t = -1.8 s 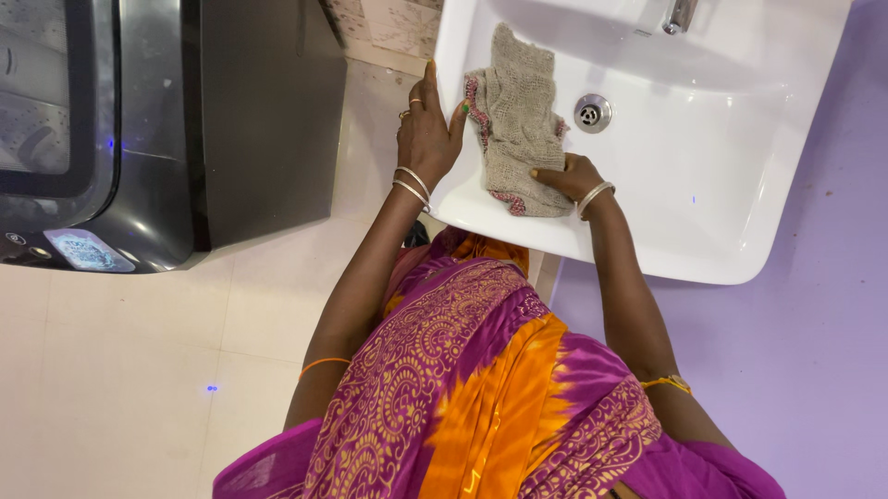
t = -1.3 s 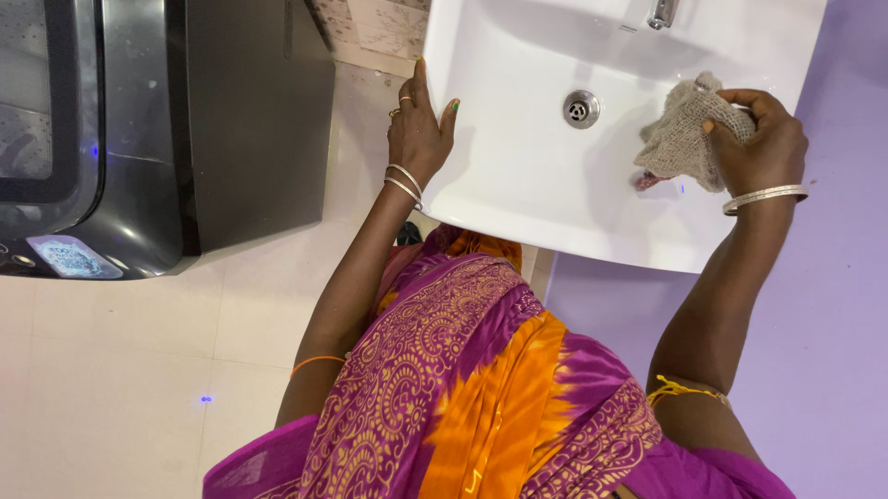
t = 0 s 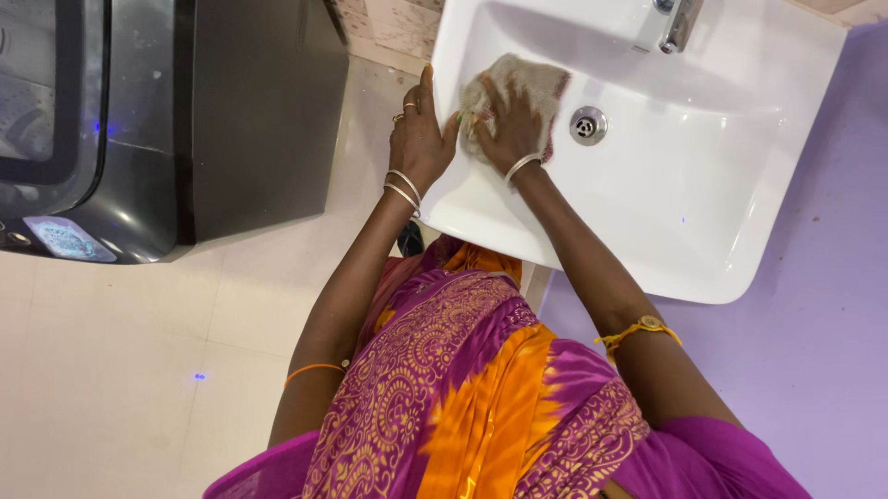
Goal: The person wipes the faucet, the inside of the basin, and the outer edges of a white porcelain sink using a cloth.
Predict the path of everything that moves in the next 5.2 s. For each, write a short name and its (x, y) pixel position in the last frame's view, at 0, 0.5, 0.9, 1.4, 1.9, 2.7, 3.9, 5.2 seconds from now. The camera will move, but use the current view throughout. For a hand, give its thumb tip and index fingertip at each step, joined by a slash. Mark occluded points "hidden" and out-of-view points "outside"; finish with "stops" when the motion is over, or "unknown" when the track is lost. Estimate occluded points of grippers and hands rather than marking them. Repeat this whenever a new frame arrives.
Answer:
beige knitted cloth with red trim: (518, 103) (722, 148) (498, 85) (723, 149) (495, 157) (515, 91) (495, 185) (797, 58)
left hand: (459, 115)/(423, 64) (460, 114)/(424, 66) (461, 103)/(429, 58) (467, 112)/(430, 71) (468, 109)/(435, 69) (471, 108)/(439, 68) (473, 104)/(445, 64) (486, 104)/(458, 60)
right hand: (478, 119)/(495, 71) (655, 163)/(700, 126) (457, 123)/(482, 65) (666, 172)/(695, 129) (482, 198)/(479, 150) (474, 139)/(493, 88) (495, 216)/(494, 183) (789, 32)/(838, 12)

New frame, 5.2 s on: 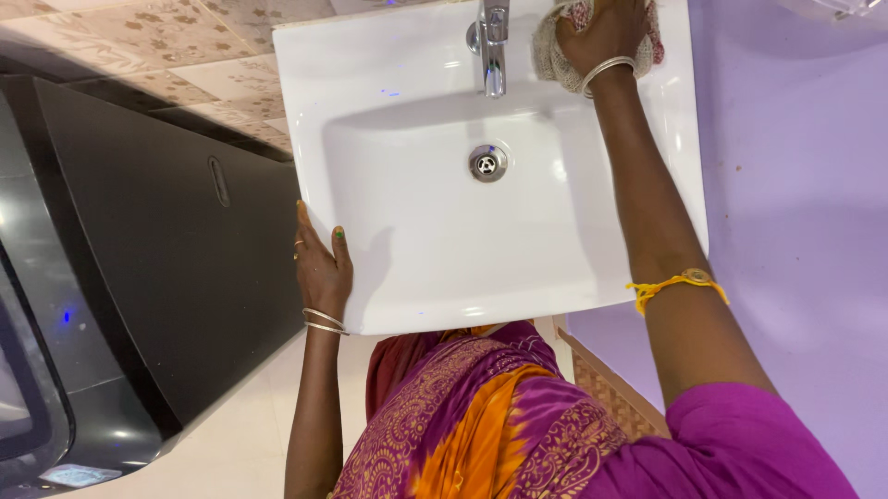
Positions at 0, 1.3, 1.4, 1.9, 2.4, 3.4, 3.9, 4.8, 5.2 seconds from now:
beige knitted cloth with red trim: (594, 39) (386, 308) (384, 311) (615, 272) (682, 228) (631, 262) (626, 268) (343, 373) (341, 356)
left hand: (338, 225)/(295, 203) (328, 225)/(295, 204) (326, 227)/(296, 204) (343, 236)/(304, 208) (364, 234)/(326, 199) (373, 234)/(335, 204) (377, 233)/(345, 206) (276, 374)/(252, 344) (331, 368)/(350, 330)
right hand: (573, 23)/outside (378, 352)/(350, 312) (374, 347)/(347, 310) (604, 292)/(606, 259) (687, 237)/(689, 228) (671, 252)/(634, 230) (669, 252)/(627, 228) (363, 364)/(346, 340) (390, 387)/(376, 341)

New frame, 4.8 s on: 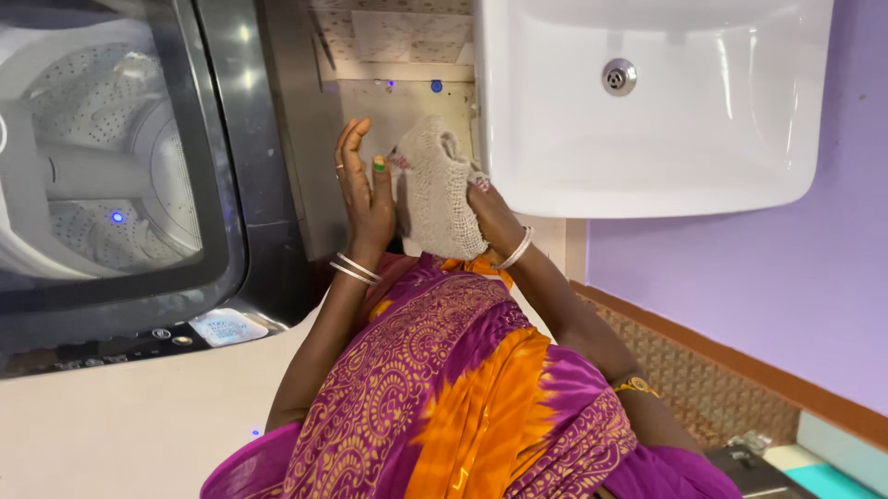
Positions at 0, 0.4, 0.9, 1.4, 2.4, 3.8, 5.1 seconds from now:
beige knitted cloth with red trim: (437, 187) (425, 187) (491, 155) outside outside outside (438, 34)
left hand: (386, 159)/(368, 127) (418, 190)/(436, 169) (501, 155)/(478, 126) outside outside outside (465, 26)/outside
right hand: (464, 176)/(443, 161) (507, 177)/(486, 152) (584, 155)/(568, 159) (578, 157)/(565, 159) (567, 151)/(553, 151) (559, 148)/(558, 133) (693, 137)/(682, 128)

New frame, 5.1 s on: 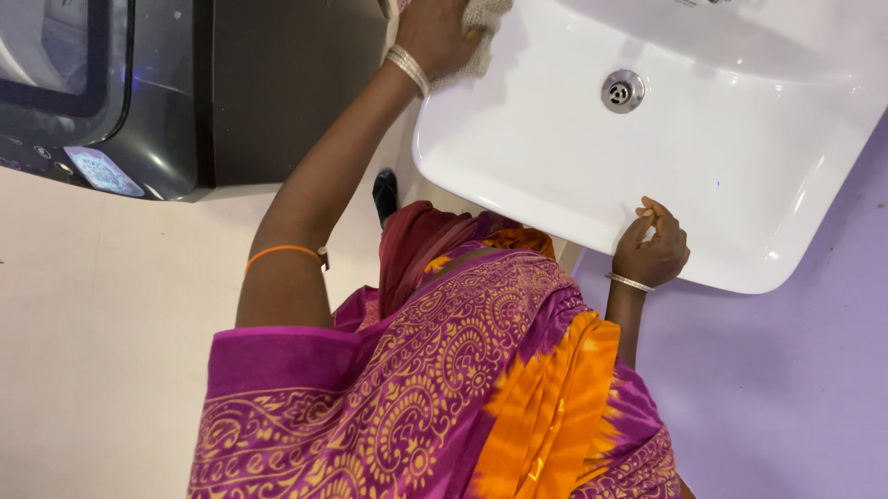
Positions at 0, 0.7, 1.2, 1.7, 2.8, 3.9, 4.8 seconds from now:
beige knitted cloth with red trim: (451, 30) (498, 153) (517, 116) hidden outside outside outside
left hand: (479, 33)/outside (541, 177)/(532, 170) (538, 158)/(556, 124) unknown
right hand: (650, 217)/(644, 206) (649, 212)/(645, 198) (650, 212)/(646, 199) (647, 213)/(642, 201) (661, 206)/(655, 195) stops

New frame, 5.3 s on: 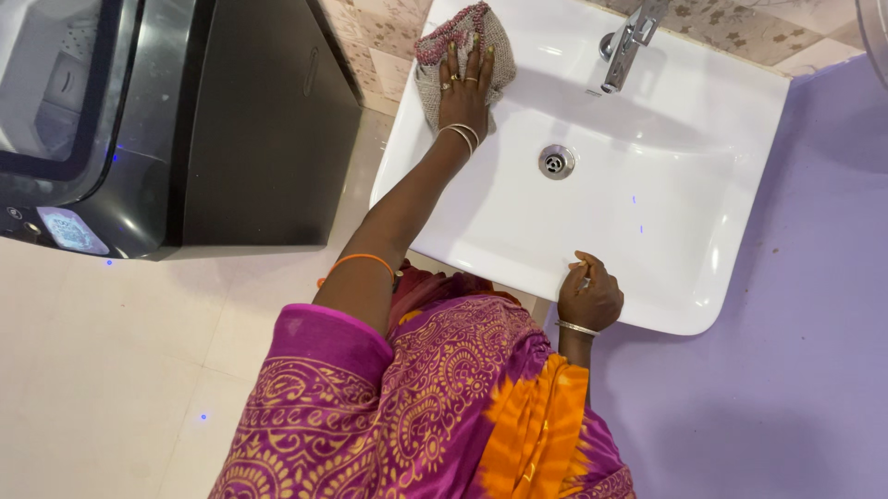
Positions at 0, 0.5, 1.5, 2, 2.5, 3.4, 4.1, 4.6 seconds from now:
beige knitted cloth with red trim: (465, 62) (548, 183) (543, 203) (428, 160) (449, 98) hidden (440, 133) (443, 125)
left hand: (485, 105)/(485, 49) (563, 203)/(566, 173) (555, 225)/(567, 206) (435, 185)/(443, 156) (453, 73)/(440, 89) unknown
right hand: (584, 266)/(579, 257) (586, 266)/(579, 256) (589, 268)/(583, 258) (590, 270)/(582, 260) (590, 267)/(583, 258) (599, 268)/(591, 259) (602, 282)/(592, 273) (601, 280)/(593, 270)

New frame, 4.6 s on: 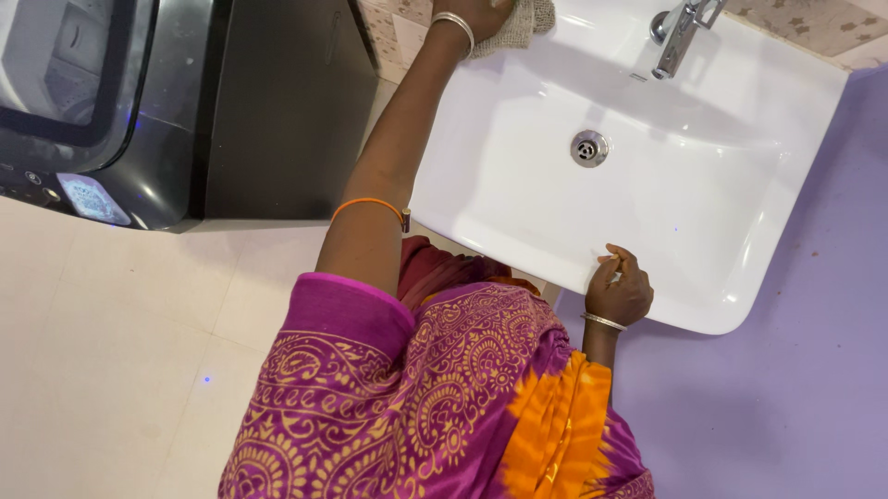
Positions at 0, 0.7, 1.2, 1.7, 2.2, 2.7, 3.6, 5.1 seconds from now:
beige knitted cloth with red trim: (465, 83) (470, 71) (513, 14) (446, 127) outside (546, 87) (695, 189) (674, 136)
right hand: (617, 260)/(610, 249) (620, 263)/(611, 252) (619, 260)/(612, 250) (619, 262)/(612, 251) (619, 263)/(613, 251) (617, 256)/(613, 245) (610, 248)/(608, 238) (646, 132)/(672, 113)

